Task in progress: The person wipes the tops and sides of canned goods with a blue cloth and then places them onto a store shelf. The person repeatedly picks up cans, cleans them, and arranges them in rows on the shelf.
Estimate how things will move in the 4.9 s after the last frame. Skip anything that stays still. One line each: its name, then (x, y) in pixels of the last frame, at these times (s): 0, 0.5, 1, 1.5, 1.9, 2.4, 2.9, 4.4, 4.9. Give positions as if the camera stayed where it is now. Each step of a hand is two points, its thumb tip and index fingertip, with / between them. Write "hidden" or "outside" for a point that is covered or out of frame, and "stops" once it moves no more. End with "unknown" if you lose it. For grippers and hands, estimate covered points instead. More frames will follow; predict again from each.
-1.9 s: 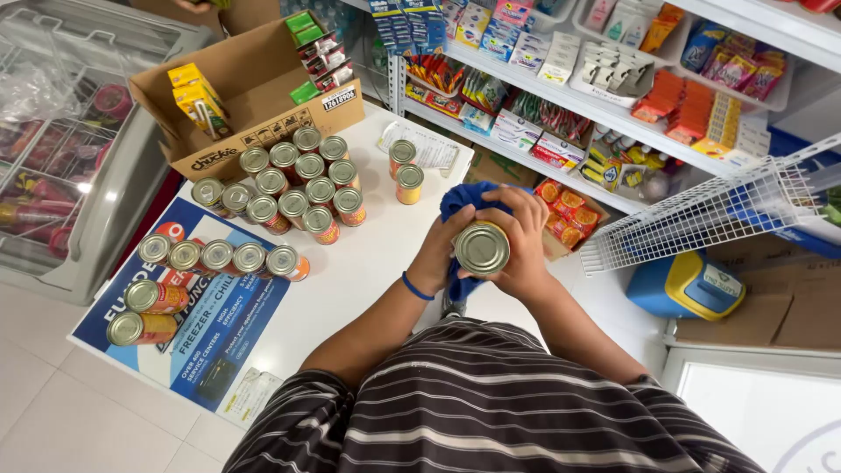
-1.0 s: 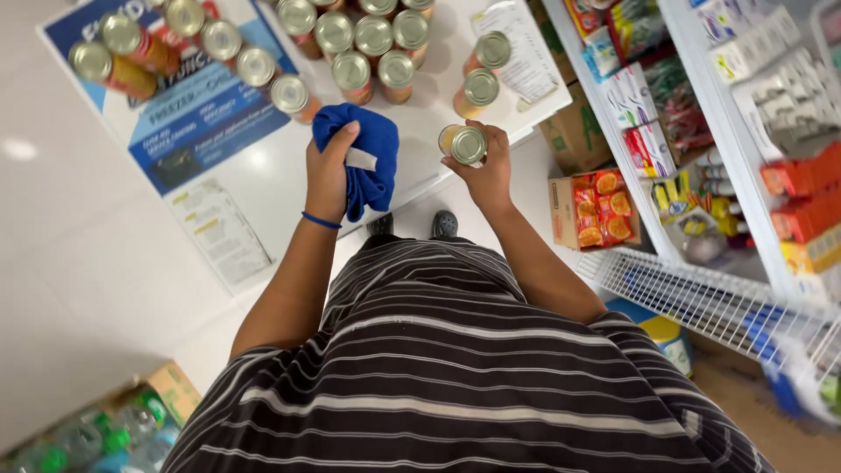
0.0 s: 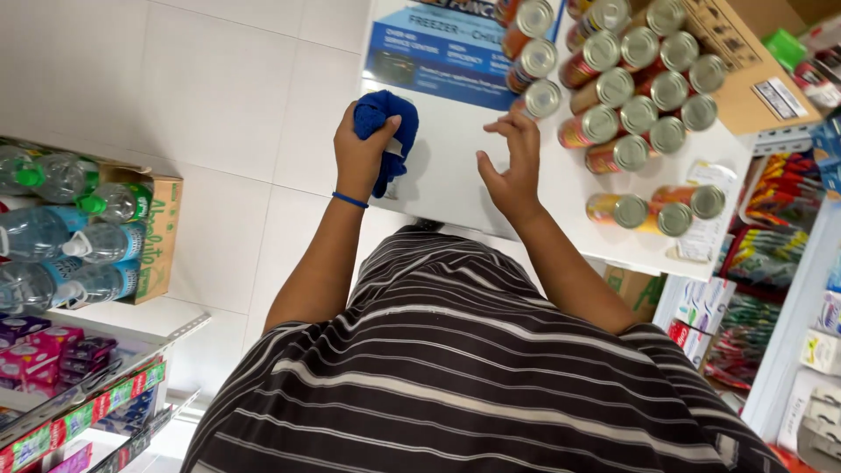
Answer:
blue cloth: (389, 134) (383, 58) (395, 69) (399, 121) (397, 131) (580, 342) outside outside outside
orange and yellow Holiday can: outside outside (455, 25) (447, 114) (479, 167) (527, 341) outside outside outside
orange and yellow Holiday can: outside outside (416, 16) (431, 81) (424, 158) stops
left hand: (402, 119)/(381, 108) (387, 51)/outside (402, 61)/outside (415, 126)/(428, 96) (404, 140)/(427, 112) (547, 384)/(624, 369) outside outside outside
right hand: (476, 150)/(483, 130) (460, 49)/outside (438, 51)/(466, 14) (434, 139)/(456, 98) (460, 185)/(498, 148) (536, 294)/(581, 278) (570, 464)/outside outside outside

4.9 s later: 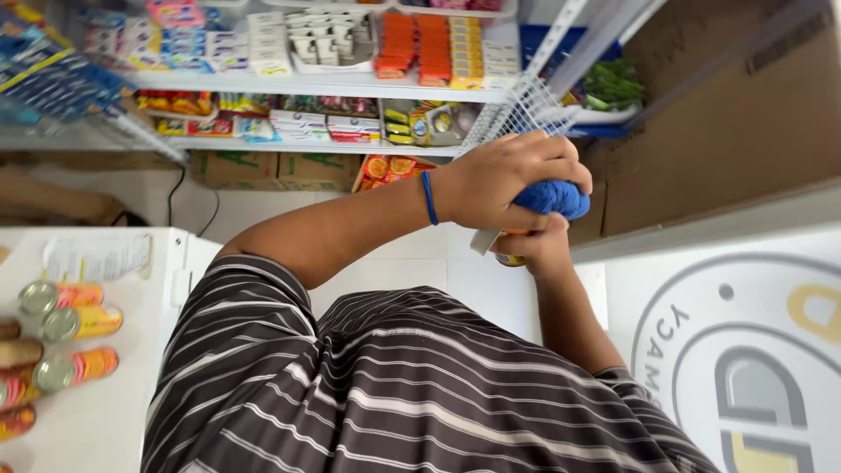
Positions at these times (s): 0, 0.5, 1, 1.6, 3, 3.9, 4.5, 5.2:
blue cloth: (552, 198) (277, 192) (42, 394) outside outside outside outside outside
orange and yellow Holiday can: (515, 244) (368, 233) (75, 364) (7, 395) outside stops
left hand: (562, 228)/(584, 185) (327, 143)/(332, 140) (178, 275)/(190, 277) outside outside outside outside outside
right hand: (492, 252)/(500, 225) (378, 272)/(382, 190) (172, 357)/(150, 288) (106, 370)/(88, 330) outside (38, 396)/outside (20, 365)/outside outside

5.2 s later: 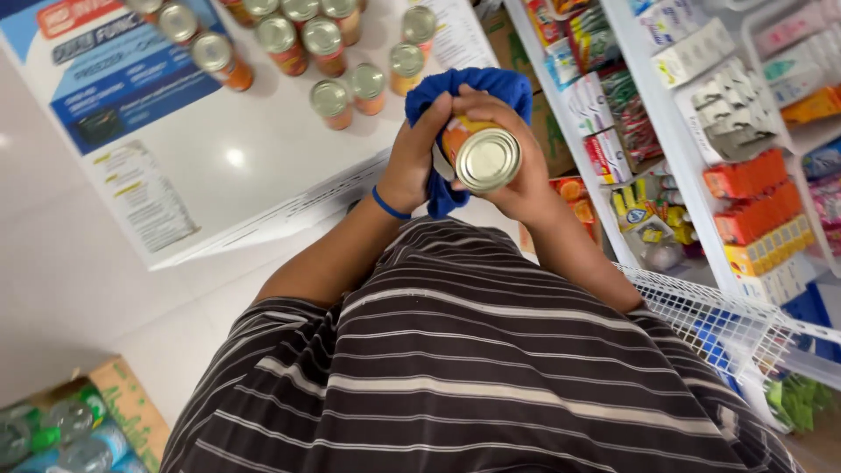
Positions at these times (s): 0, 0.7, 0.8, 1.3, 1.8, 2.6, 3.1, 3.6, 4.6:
blue cloth: (460, 112) (216, 126) (225, 140) stops
orange and yellow Holiday can: (368, 88) (368, 88) (368, 88) (368, 88) (414, 125) outside outside outside outside
orange and yellow Holiday can: (332, 104) (332, 104) (332, 104) (359, 109) (385, 129) (697, 145) outside outside outside
orange and yellow Holiday can: (480, 152) (434, 99) (452, 113) (443, 157) (447, 187) (673, 223) (752, 125) outside outside
left hand: (443, 103)/(464, 102) (318, 161)/(290, 105) (346, 161)/(329, 108) (410, 158)/(401, 91) (430, 174)/(426, 130) (636, 122)/(638, 107) outside outside outside
right hand: (444, 183)/(466, 115) (445, 93)/(436, 73) (448, 111)/(453, 91) (434, 170)/(447, 122) (427, 204)/(442, 163) (664, 250)/(691, 180) (733, 151)/(773, 94) (826, 46)/outside outside

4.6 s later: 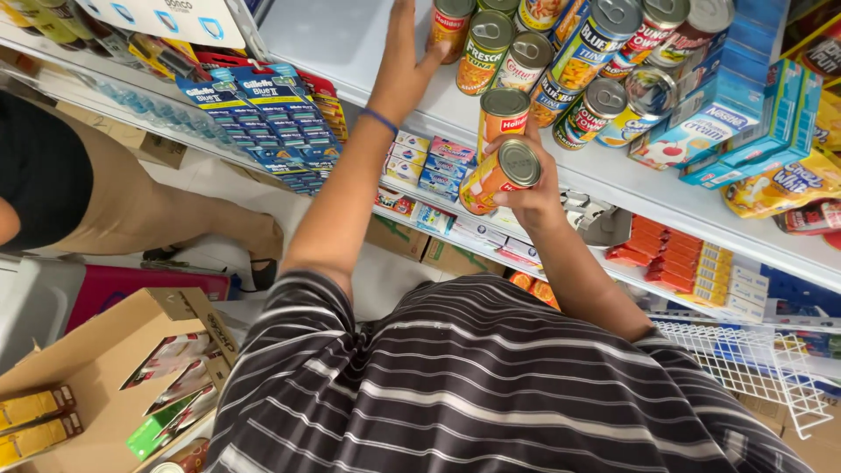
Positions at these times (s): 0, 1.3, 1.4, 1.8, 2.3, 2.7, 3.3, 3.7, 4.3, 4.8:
orange and yellow Holiday can: (503, 121) (429, 31) (429, 31) (429, 31) (429, 31) (429, 31) hidden hidden hidden hidden
orange and yellow Holiday can: (449, 26) outside outside outside outside hidden hidden hidden hidden hidden
orange and yellow Holiday can: (499, 176) (431, 97) (424, 88) (394, 62) (386, 14) outside hidden hidden hidden hidden
left hand: (444, 47)/outside (406, 42)/outside (404, 127)/(395, 45) (408, 92)/(379, 37) (394, 43)/outside (415, 15)/outside (310, 282)/(303, 266) outside outside outside
right hand: (498, 205)/(491, 154) (420, 114)/(435, 65) (408, 107)/(423, 57) (396, 111)/(429, 46) (404, 152)/(392, 108) (429, 157)/(411, 159) outside unknown

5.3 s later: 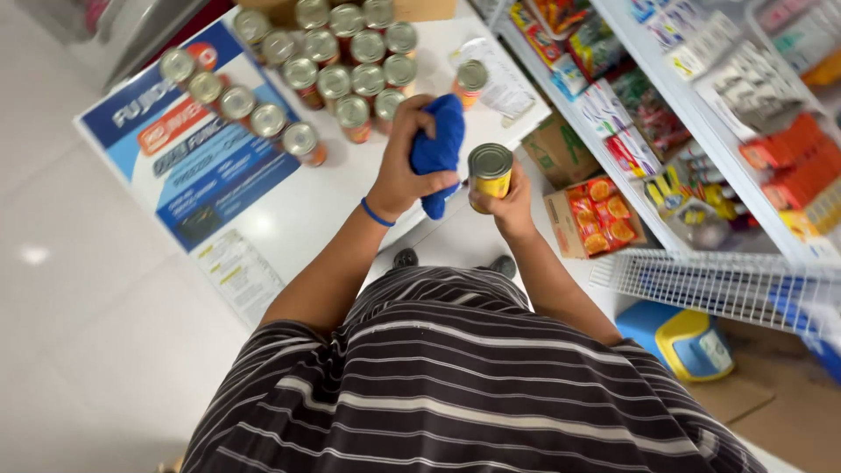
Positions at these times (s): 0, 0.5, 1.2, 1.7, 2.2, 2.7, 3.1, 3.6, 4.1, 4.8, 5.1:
blue cloth: (438, 147) (584, 328) (707, 462) outside (743, 414) (556, 212) (411, 224) (386, 254) (456, 234) (415, 235) (586, 110)
orange and yellow Holiday can: (489, 176) (545, 321) (642, 420) (699, 469) (660, 370) (611, 245) (483, 209) (451, 197) (468, 199) (503, 203) (525, 205)
orange and yellow Holiday can: (469, 83) (469, 83) (469, 83) (469, 83) (469, 83) (469, 83) (469, 83) (469, 83) (469, 83) (528, 120) (558, 149)
left hand: (463, 183)/(438, 144) (590, 368)/(636, 347) outside/(787, 463) outside/(809, 459) (769, 450)/(802, 428) (579, 201)/(569, 188) (413, 203)/(394, 203) (353, 233)/(359, 242) (468, 203)/(396, 164) (400, 288)/(385, 246) (639, 120)/(597, 72)
right hand: (469, 200)/(490, 165) (539, 309)/(555, 272) (632, 449)/(659, 433) outside (715, 377)/(693, 348) (578, 278)/(608, 209) (478, 237)/(471, 189) (453, 221)/(437, 179) (556, 92)/(605, 27) (537, 140)/(513, 110) (557, 156)/(503, 101)

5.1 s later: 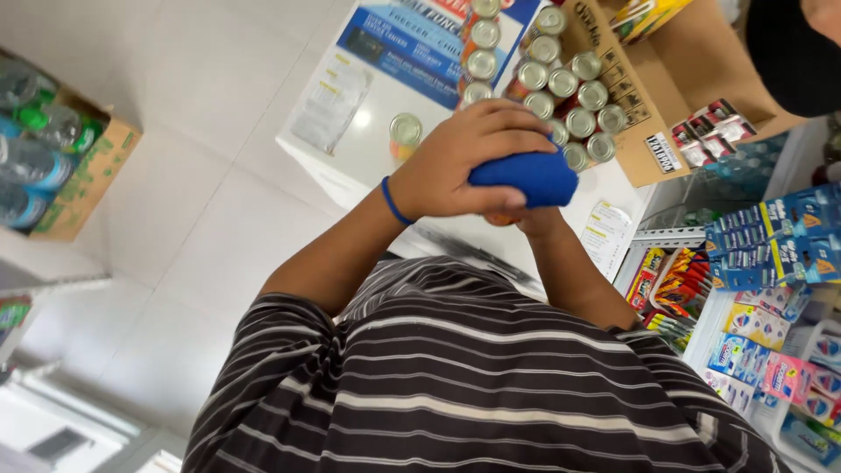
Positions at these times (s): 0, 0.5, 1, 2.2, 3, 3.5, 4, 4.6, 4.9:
blue cloth: (526, 179) (577, 181) (558, 188) (463, 109) (449, 101) (449, 101) (449, 101) hidden hidden
orange and yellow Holiday can: (405, 135) hidden hidden hidden (460, 166) (534, 241) (627, 436) outside outside
orange and yellow Holiday can: (501, 214) (542, 216) (517, 230) (482, 155) (491, 192) (564, 294) outside outside outside
left hand: (525, 205)/(551, 144) (562, 208)/(614, 143) (551, 197)/(603, 158) (485, 117)/(476, 91) (449, 192)/(470, 152) (510, 254)/(545, 230) (599, 418)/(638, 410) (688, 469)/(749, 459) outside
right hand: (490, 209)/(518, 131) (495, 225)/(531, 179) (504, 200)/(526, 174) (445, 170)/(501, 144) (467, 199)/(507, 186) (541, 280)/(570, 280) outside/(618, 468) outside outside

